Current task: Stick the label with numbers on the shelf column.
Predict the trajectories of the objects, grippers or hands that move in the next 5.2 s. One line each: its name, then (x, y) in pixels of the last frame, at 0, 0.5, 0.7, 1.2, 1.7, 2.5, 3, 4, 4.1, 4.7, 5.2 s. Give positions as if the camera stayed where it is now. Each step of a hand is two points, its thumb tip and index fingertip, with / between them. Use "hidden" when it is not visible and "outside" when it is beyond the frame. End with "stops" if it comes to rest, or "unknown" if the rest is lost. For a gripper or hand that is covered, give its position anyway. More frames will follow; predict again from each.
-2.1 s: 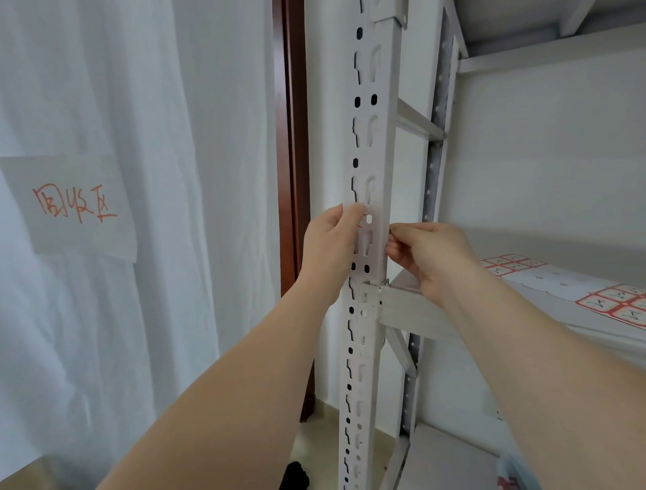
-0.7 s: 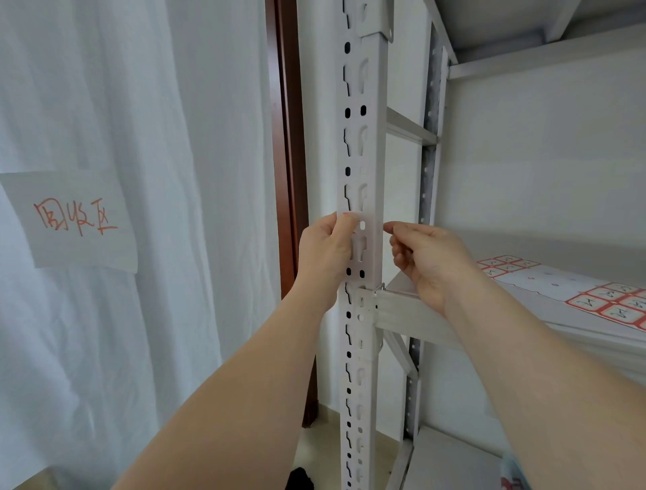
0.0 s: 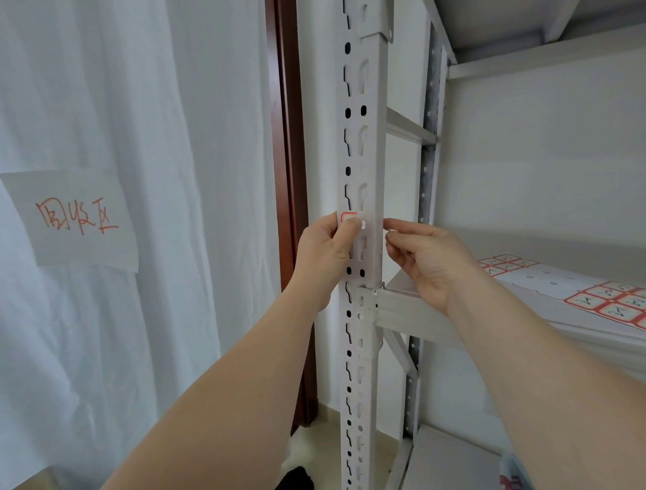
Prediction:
left hand: (361, 216)/(369, 237) (359, 216)/(343, 243) (358, 213)/(343, 237) (359, 214)/(339, 241) (356, 212)/(338, 241) (354, 210)/(341, 238) (355, 211)/(343, 238) (353, 212)/(337, 242) (353, 213)/(338, 241) (351, 211)/(340, 243) (356, 212)/(347, 242)

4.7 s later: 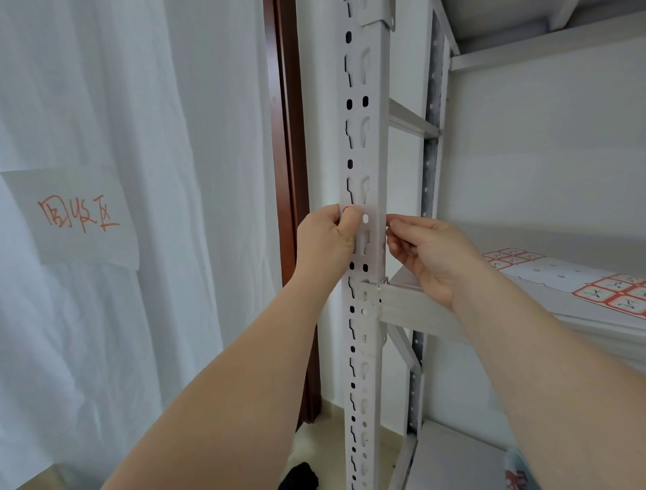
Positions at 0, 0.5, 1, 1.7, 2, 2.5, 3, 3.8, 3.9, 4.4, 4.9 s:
left hand: (354, 205)/(342, 238) (359, 206)/(350, 237) (351, 196)/(342, 227) (349, 198)/(351, 224) (351, 212)/(341, 234) (344, 205)/(349, 221) (337, 209)/(341, 234) (349, 203)/(350, 222) (349, 205)/(349, 225) (339, 201)/(341, 231) (330, 199)/(343, 211)

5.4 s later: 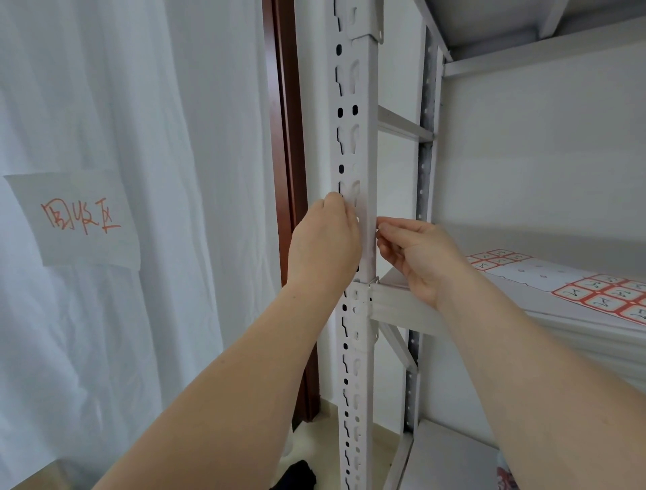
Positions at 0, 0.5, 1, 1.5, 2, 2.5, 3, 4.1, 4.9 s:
left hand: (341, 201)/(341, 216) (346, 202)/(345, 208) (324, 213)/(331, 229) (341, 207)/(340, 226) (341, 204)/(340, 219) (331, 214)/(330, 233) (358, 220)/(367, 228) (339, 208)/(330, 205) (348, 212)/(341, 235)
right hand: (377, 227)/(370, 221) (379, 228)/(370, 222) (378, 229)/(371, 222) (377, 227)/(372, 221) (377, 229)/(371, 222) (379, 226)/(373, 219) (367, 226)/(365, 209) (383, 216)/(379, 218) (384, 216)/(379, 218)

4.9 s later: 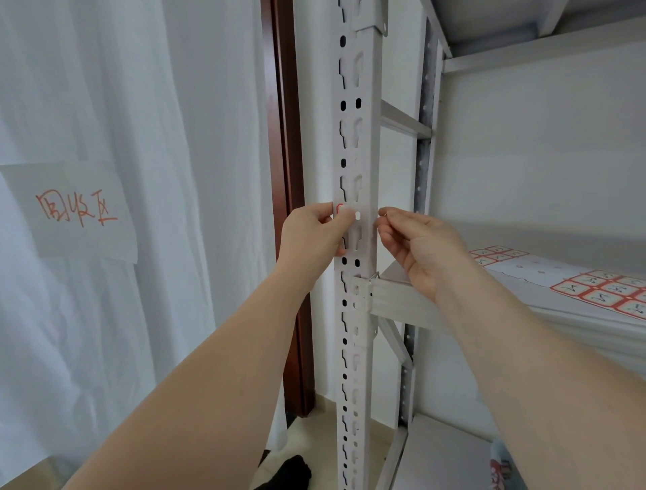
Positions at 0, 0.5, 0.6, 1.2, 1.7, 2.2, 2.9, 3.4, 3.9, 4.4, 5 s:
left hand: (350, 207)/(342, 230) (350, 204)/(337, 234) (347, 205)/(337, 232) (352, 207)/(339, 235) (344, 205)/(336, 233) (346, 203)/(334, 233) (342, 202)/(336, 234) (342, 204)/(334, 234) (344, 203)/(337, 232) (337, 214)/(335, 235) (343, 205)/(338, 234)

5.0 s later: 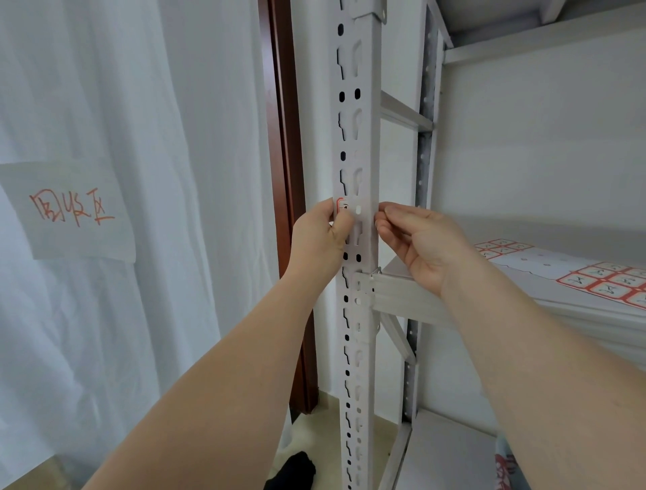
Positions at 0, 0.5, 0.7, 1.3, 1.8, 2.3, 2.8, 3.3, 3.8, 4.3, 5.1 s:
left hand: (344, 199)/(338, 229) (345, 199)/(341, 229) (350, 202)/(342, 233) (345, 201)/(338, 231) (349, 207)/(341, 233) (345, 208)/(344, 232) (346, 208)/(353, 223) (345, 207)/(345, 232) (343, 204)/(338, 227) (341, 217)/(340, 223) (328, 212)/(331, 232)

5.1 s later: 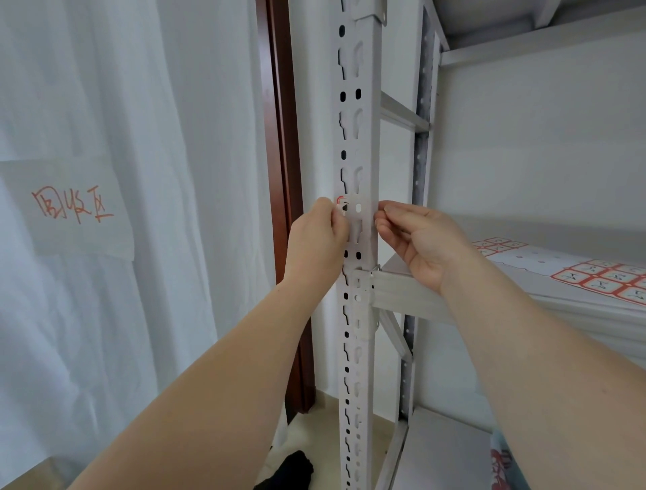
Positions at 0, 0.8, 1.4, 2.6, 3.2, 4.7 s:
left hand: (328, 210)/(332, 229) (328, 206)/(330, 226) (355, 206)/(363, 210) (372, 216)/(374, 215) (367, 212)/(376, 214) (342, 199)/(337, 226)
right hand: (383, 207)/(376, 205) (382, 206)/(375, 205) (379, 198)/(382, 201) (370, 211)/(365, 203) (373, 204)/(371, 210) (378, 193)/(388, 211)

